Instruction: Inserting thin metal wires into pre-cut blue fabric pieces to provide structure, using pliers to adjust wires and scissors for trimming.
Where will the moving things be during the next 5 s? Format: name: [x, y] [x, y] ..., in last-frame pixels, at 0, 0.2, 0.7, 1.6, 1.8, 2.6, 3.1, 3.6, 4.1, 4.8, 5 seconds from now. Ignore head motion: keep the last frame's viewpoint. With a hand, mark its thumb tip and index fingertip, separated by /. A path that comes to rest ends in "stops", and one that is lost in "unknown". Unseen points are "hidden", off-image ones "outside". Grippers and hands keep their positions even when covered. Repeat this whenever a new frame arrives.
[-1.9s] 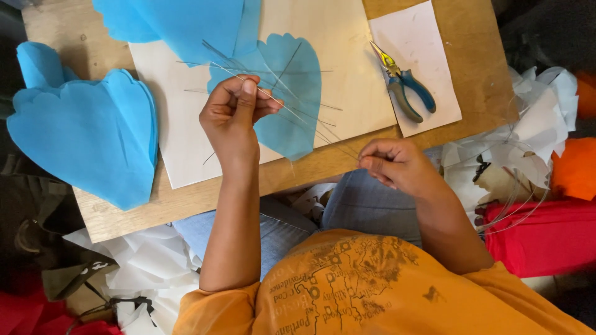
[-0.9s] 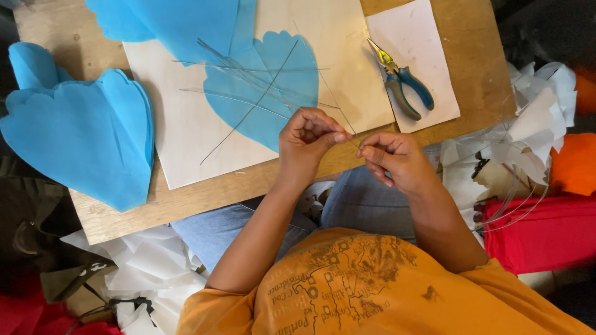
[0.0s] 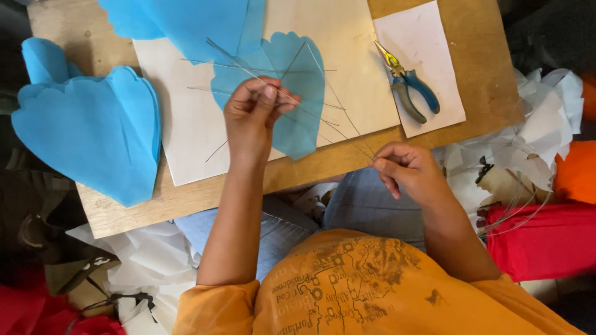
long coiled strands of thin wire: [367, 156] [358, 149] [343, 145] [350, 141] [349, 146] [337, 147] [335, 150] [331, 154] [333, 148] [323, 143] [325, 143]
left hand: [272, 88]/[275, 84] [302, 104]/[306, 101] [324, 125]/[322, 118] [293, 91]/[290, 82] [284, 89]/[282, 77] [292, 103]/[293, 90] [288, 101]/[296, 92] [289, 111]/[297, 105] [303, 121]/[311, 114] [308, 130]/[316, 118] [311, 130]/[319, 119]
right hand: [376, 164]/[375, 167] [368, 161]/[362, 162] [355, 156]/[346, 150] [367, 158]/[358, 146] [375, 166]/[365, 158] [363, 168]/[353, 158] [362, 168]/[350, 158] [358, 173]/[345, 165] [327, 123]/[325, 120] [299, 113]/[306, 117] [302, 110]/[307, 117]

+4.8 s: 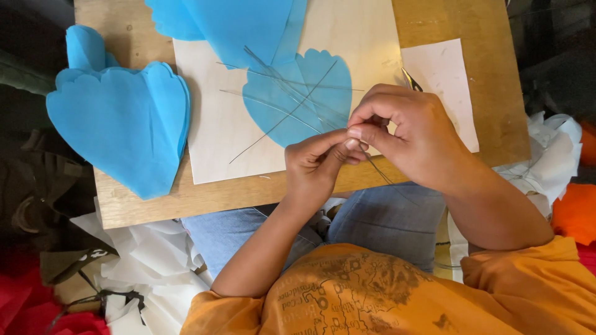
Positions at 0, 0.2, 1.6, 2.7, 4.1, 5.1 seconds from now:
long coiled strands of thin wire: [367, 156] [369, 157] [372, 145] [361, 131] [363, 129] [359, 161]
left hand: [352, 142]/[361, 132] [355, 143]/[363, 133] [356, 131]/[358, 120] [361, 141]/[362, 135] [344, 118]/[344, 114] [367, 163]/[356, 147]
right hand: [348, 125]/[354, 130] [352, 123]/[356, 130] [331, 94]/[333, 96] [349, 107]/[347, 109] [374, 136]/[370, 134] [364, 162]/[365, 161]

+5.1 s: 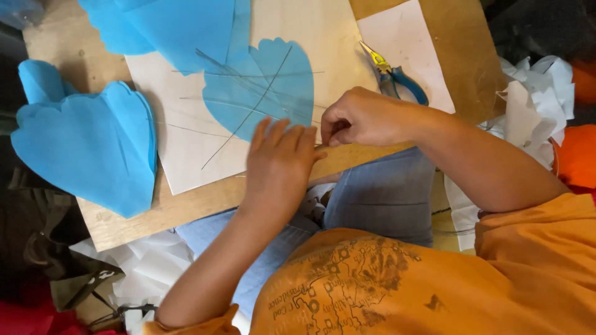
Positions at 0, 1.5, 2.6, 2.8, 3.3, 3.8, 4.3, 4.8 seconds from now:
blue-handled needle-nose pliers: [390, 75] [390, 75] [446, 135] [430, 212] [405, 225] [384, 207] [385, 205] [390, 207]
long coiled strands of thin wire: [321, 146] [353, 198] [362, 198] [365, 194] [361, 186] [369, 194] [377, 196] [377, 196]
left hand: [327, 146]/[314, 132] [343, 207]/[352, 203] [348, 210]/[357, 209] [352, 203]/[361, 203] [346, 197]/[352, 189] [356, 201]/[362, 194] [362, 203]/[373, 197] [362, 202]/[372, 199]
right hand: [327, 145]/[329, 144] [363, 192]/[362, 194] [473, 140]/[466, 137] [453, 220]/[459, 226] [399, 238]/[414, 252] [384, 226]/[400, 237] [380, 224]/[390, 224] [380, 223]/[400, 227]

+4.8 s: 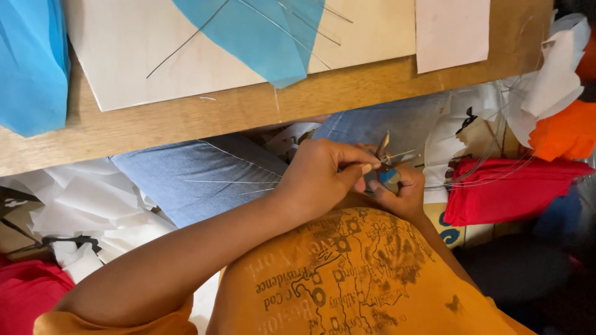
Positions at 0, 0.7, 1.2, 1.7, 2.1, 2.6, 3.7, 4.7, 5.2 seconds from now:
blue-handled needle-nose pliers: [386, 172] [390, 168] [383, 164] [378, 158] [377, 161] [377, 161] [368, 155] [349, 160] [365, 156]
long coiled strands of thin wire: [384, 162] [400, 174] [398, 172] [397, 174] [395, 173] [394, 171] [393, 170] [523, 220] [523, 220]
bunch of short thin wire pieces: hidden hidden hidden hidden hidden hidden [225, 150] [191, 58] [172, 8]
left hand: [364, 167]/[377, 164] [365, 172]/[384, 157] [360, 168]/[378, 158] [357, 171]/[376, 160] [353, 172]/[373, 156] [356, 169]/[370, 150] [345, 171]/[363, 174] [336, 158]/[343, 154] [272, 67]/[278, 70]
right hand: [366, 185]/[387, 193] [370, 195]/[387, 136] [366, 196]/[370, 133] [364, 188]/[372, 136] [362, 178]/[368, 129] [361, 171]/[359, 130] [351, 177]/[348, 154] [336, 167]/[340, 160] [349, 164]/[351, 148]

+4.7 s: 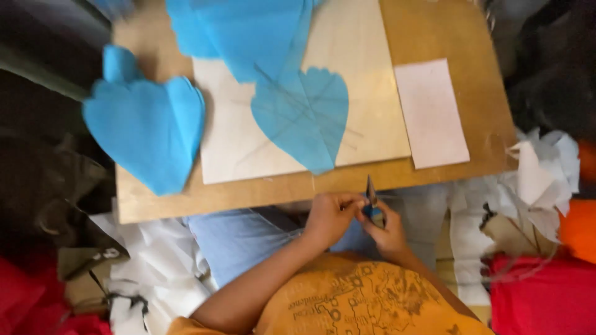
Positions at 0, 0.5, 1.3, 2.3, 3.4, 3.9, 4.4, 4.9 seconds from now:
blue-handled needle-nose pliers: [371, 207] [382, 203] [362, 201] [435, 63] [440, 66] stops
long coiled strands of thin wire: [517, 261] [517, 261] [519, 250] [398, 221] [479, 198] [477, 187] [413, 162] [410, 171]
bunch of short thin wire pieces: [284, 126] [279, 102] [297, 85] stops
left hand: [360, 202]/[366, 200] [320, 137]/[323, 140] [372, 192]/[372, 188] [313, 243]/[312, 251] [531, 235]/[542, 232] [467, 143]/[477, 134] [367, 96]/[371, 93] [302, 50]/[306, 41]
right hand: [360, 216]/[364, 210] [371, 214]/[372, 202] [361, 213]/[365, 201] [432, 79]/[444, 60] [439, 150]/[424, 158] [410, 162]/[408, 181] [419, 170]/[415, 170] [431, 195]/[422, 182]

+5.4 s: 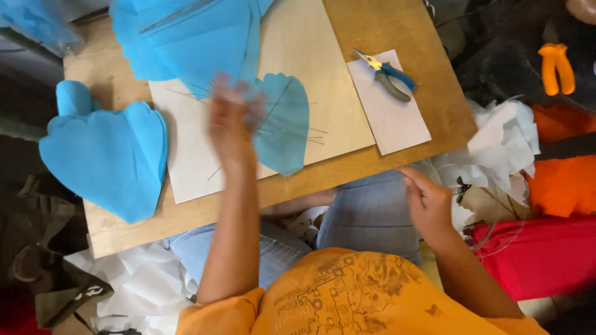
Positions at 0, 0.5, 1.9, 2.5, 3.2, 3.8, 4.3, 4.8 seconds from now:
long coiled strands of thin wire: [391, 167] [373, 167] [368, 169] [385, 181] [360, 207] [276, 168] [248, 152] [259, 160]
left hand: [243, 93]/[223, 78] [372, 164]/[369, 156] [340, 151]/[339, 150] [362, 164]/[359, 164] [312, 174]/[310, 173] [238, 136]/[237, 133] [203, 121]/[214, 125] [228, 128]/[234, 131]
right hand: [409, 180]/[397, 170] [384, 180]/[372, 169] [385, 190]/[370, 169] [402, 204]/[389, 183] [395, 226]/[385, 222] [305, 172]/[291, 175] [272, 155]/[257, 156] [284, 174]/[268, 168]

